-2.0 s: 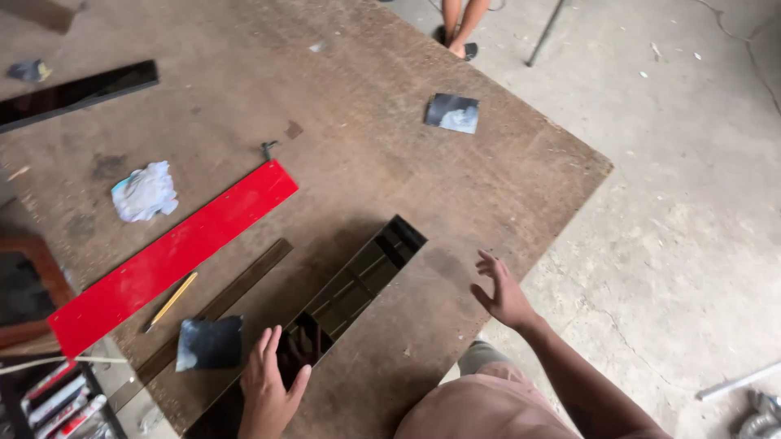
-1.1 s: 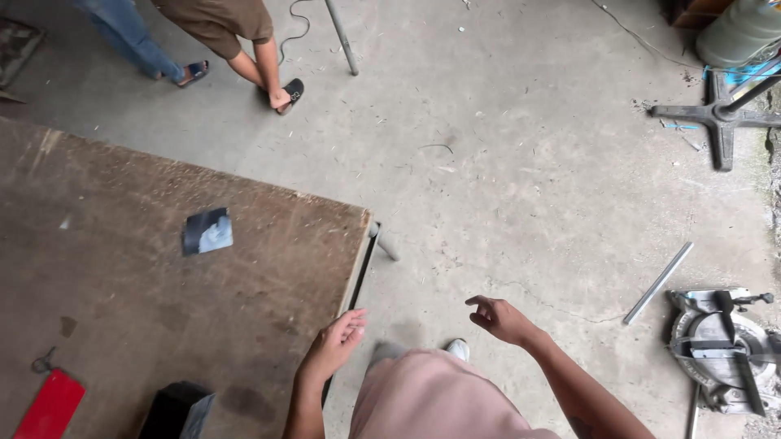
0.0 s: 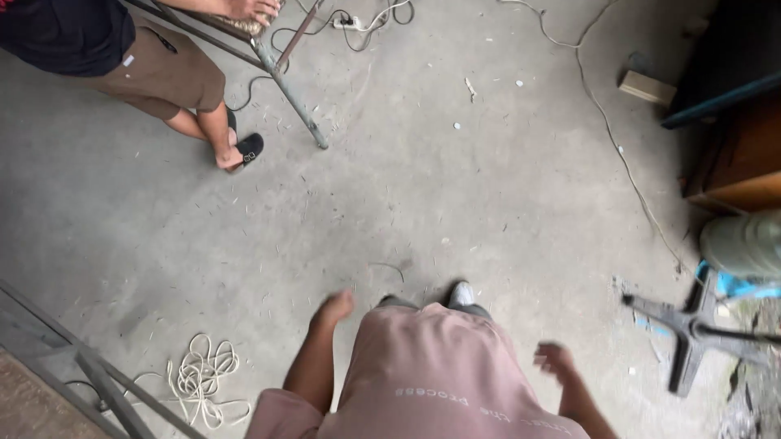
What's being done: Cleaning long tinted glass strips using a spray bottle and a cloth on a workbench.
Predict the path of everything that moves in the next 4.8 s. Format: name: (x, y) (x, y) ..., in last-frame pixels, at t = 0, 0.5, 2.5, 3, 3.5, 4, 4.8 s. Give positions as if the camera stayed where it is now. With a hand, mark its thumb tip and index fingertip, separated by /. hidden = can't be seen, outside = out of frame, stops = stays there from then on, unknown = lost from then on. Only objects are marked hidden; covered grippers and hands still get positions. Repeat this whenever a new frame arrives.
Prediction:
left hand: (355, 307)/(354, 309) (361, 239)/(362, 244) (397, 289)/(399, 295) unknown
right hand: (539, 350)/(536, 350) (513, 112)/(510, 117) unknown

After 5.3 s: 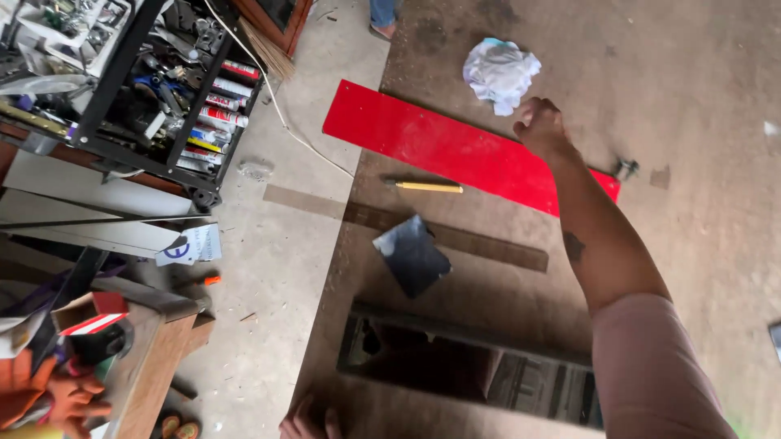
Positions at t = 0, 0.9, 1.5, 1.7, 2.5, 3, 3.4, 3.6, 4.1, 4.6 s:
crumpled white cloth: (500, 73) (729, 241) outside outside outside outside outside outside outside outside
long tinted glass strip: (488, 372) (488, 372) (472, 335) (466, 329) (457, 316) (476, 339) (466, 330) (485, 335) (531, 376) (593, 406)
left hand: (331, 406)/(312, 393) (346, 397)/(338, 386) (358, 319)/(339, 296) (354, 313)/(336, 292) (335, 348)/(309, 334) (378, 311)/(353, 296) (381, 427)/(364, 430) (384, 421)/(383, 404) (406, 435)/(439, 429) outside
right hand: (520, 120)/(525, 105) (726, 262)/(737, 257) (717, 422)/(704, 414) (657, 403)/(662, 399) (646, 431)/(655, 409) (643, 425)/(648, 412) (678, 437)/outside outside outside outside

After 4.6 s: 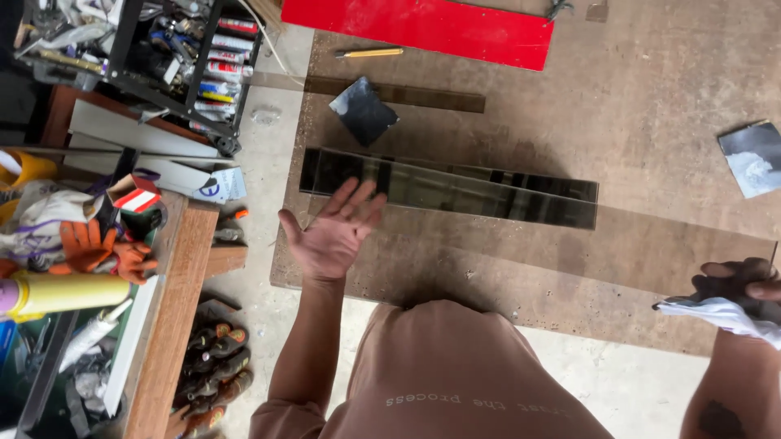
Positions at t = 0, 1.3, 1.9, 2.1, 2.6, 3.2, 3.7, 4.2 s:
crumpled white cloth: (722, 316) outside (752, 260) (646, 256) (536, 268) (633, 261) (540, 242) (538, 257)
long tinted glass strip: (537, 227) (599, 277) (631, 263) (624, 261) (613, 260) stops
left hand: (279, 213)/(353, 183) (468, 252)/(486, 270) (492, 239)/(501, 253) (487, 236)/(494, 253) (481, 237)/(490, 254) (507, 222)/(476, 233) (495, 225)/(474, 231) (479, 227)/(499, 237)
right hand: (745, 293)/(722, 275) outside outside/(776, 258) (627, 283)/(647, 247) (526, 297)/(530, 254) (549, 278)/(567, 242) (527, 278)/(526, 243) (513, 279)/(508, 243)

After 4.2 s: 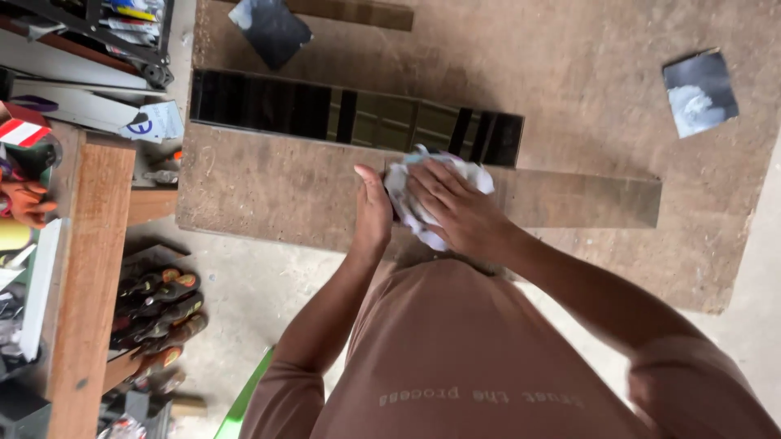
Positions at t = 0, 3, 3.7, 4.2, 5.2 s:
crumpled white cloth: (433, 195) (639, 197) (504, 224) (555, 214) (609, 200)
long tinted glass strip: (522, 198) (517, 200) (511, 204) (542, 203) (616, 207)
left hand: (362, 160)/(399, 173) (374, 173)/(392, 197) (376, 170)/(391, 196) (395, 166)/(407, 193) (471, 193)/(499, 174)
right hand: (408, 220)/(399, 179) (629, 187)/(644, 175) (493, 253)/(509, 205) (540, 212)/(541, 196) (614, 209)/(596, 197)

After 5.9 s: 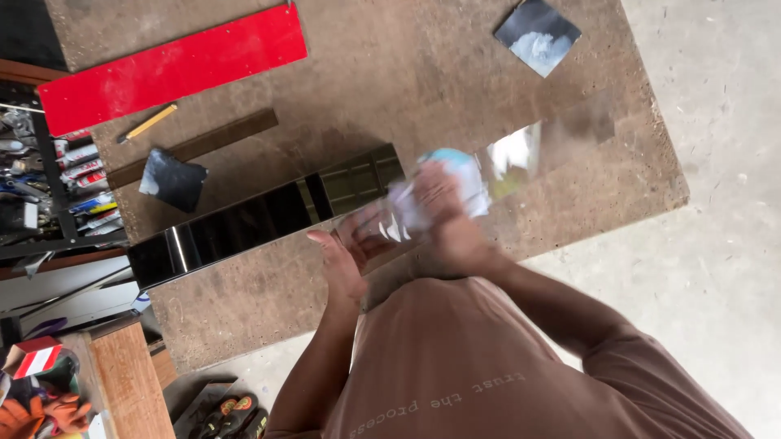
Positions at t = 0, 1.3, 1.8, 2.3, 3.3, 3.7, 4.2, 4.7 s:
crumpled white cloth: (442, 189) (378, 229) (393, 209) (444, 210) (573, 130) (563, 139) (555, 153) (590, 133)
long tinted glass strip: (478, 180) (465, 177) (477, 181) (482, 183) (465, 202) (466, 201) (467, 198) (470, 196)
left hand: (306, 224)/(365, 216) (284, 217)/(356, 201) (334, 198)/(357, 202) (341, 227)/(363, 226) (342, 251)/(366, 253) stops
right hand: (438, 220)/(430, 177) (354, 272)/(336, 238) (382, 233)/(370, 198) (424, 227)/(428, 191) (551, 128)/(559, 107) (561, 129)/(564, 109) (539, 163)/(541, 137) (571, 134)/(579, 112)

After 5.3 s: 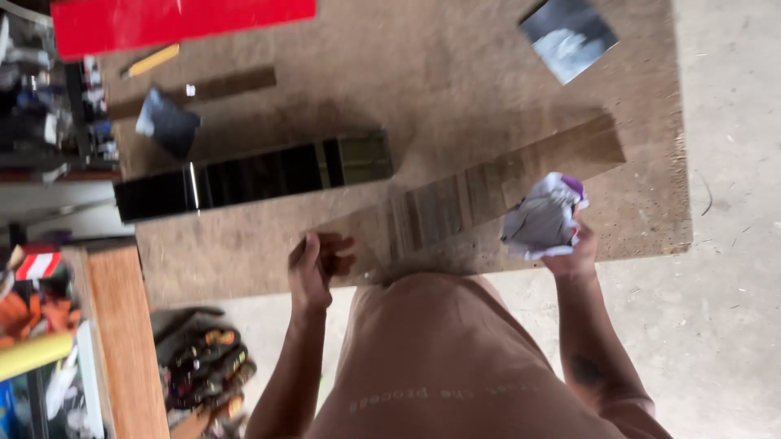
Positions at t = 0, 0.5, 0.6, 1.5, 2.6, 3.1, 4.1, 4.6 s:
crumpled white cloth: (543, 217) (554, 203) (573, 169) (449, 77) (488, 132) (496, 145) (484, 196) (420, 178)
long tinted glass strip: (470, 199) (469, 203) (483, 180) (361, 69) (415, 90) (429, 101) (441, 117) (441, 117)
left hand: (310, 236)/(337, 241) (316, 239)/(346, 241) (329, 237)/(361, 235) (189, 116)/(229, 123) (277, 61)/(303, 81) (293, 53)/(317, 76) (256, 56)/(243, 37) (86, 219)/(83, 213)
right hand: (562, 204)/(543, 187) (583, 194)/(558, 173) (596, 160)/(569, 147) (477, 68)/(455, 49) (509, 136)/(502, 114) (517, 148)/(504, 128) (489, 181)/(482, 200) (405, 157)/(405, 157)

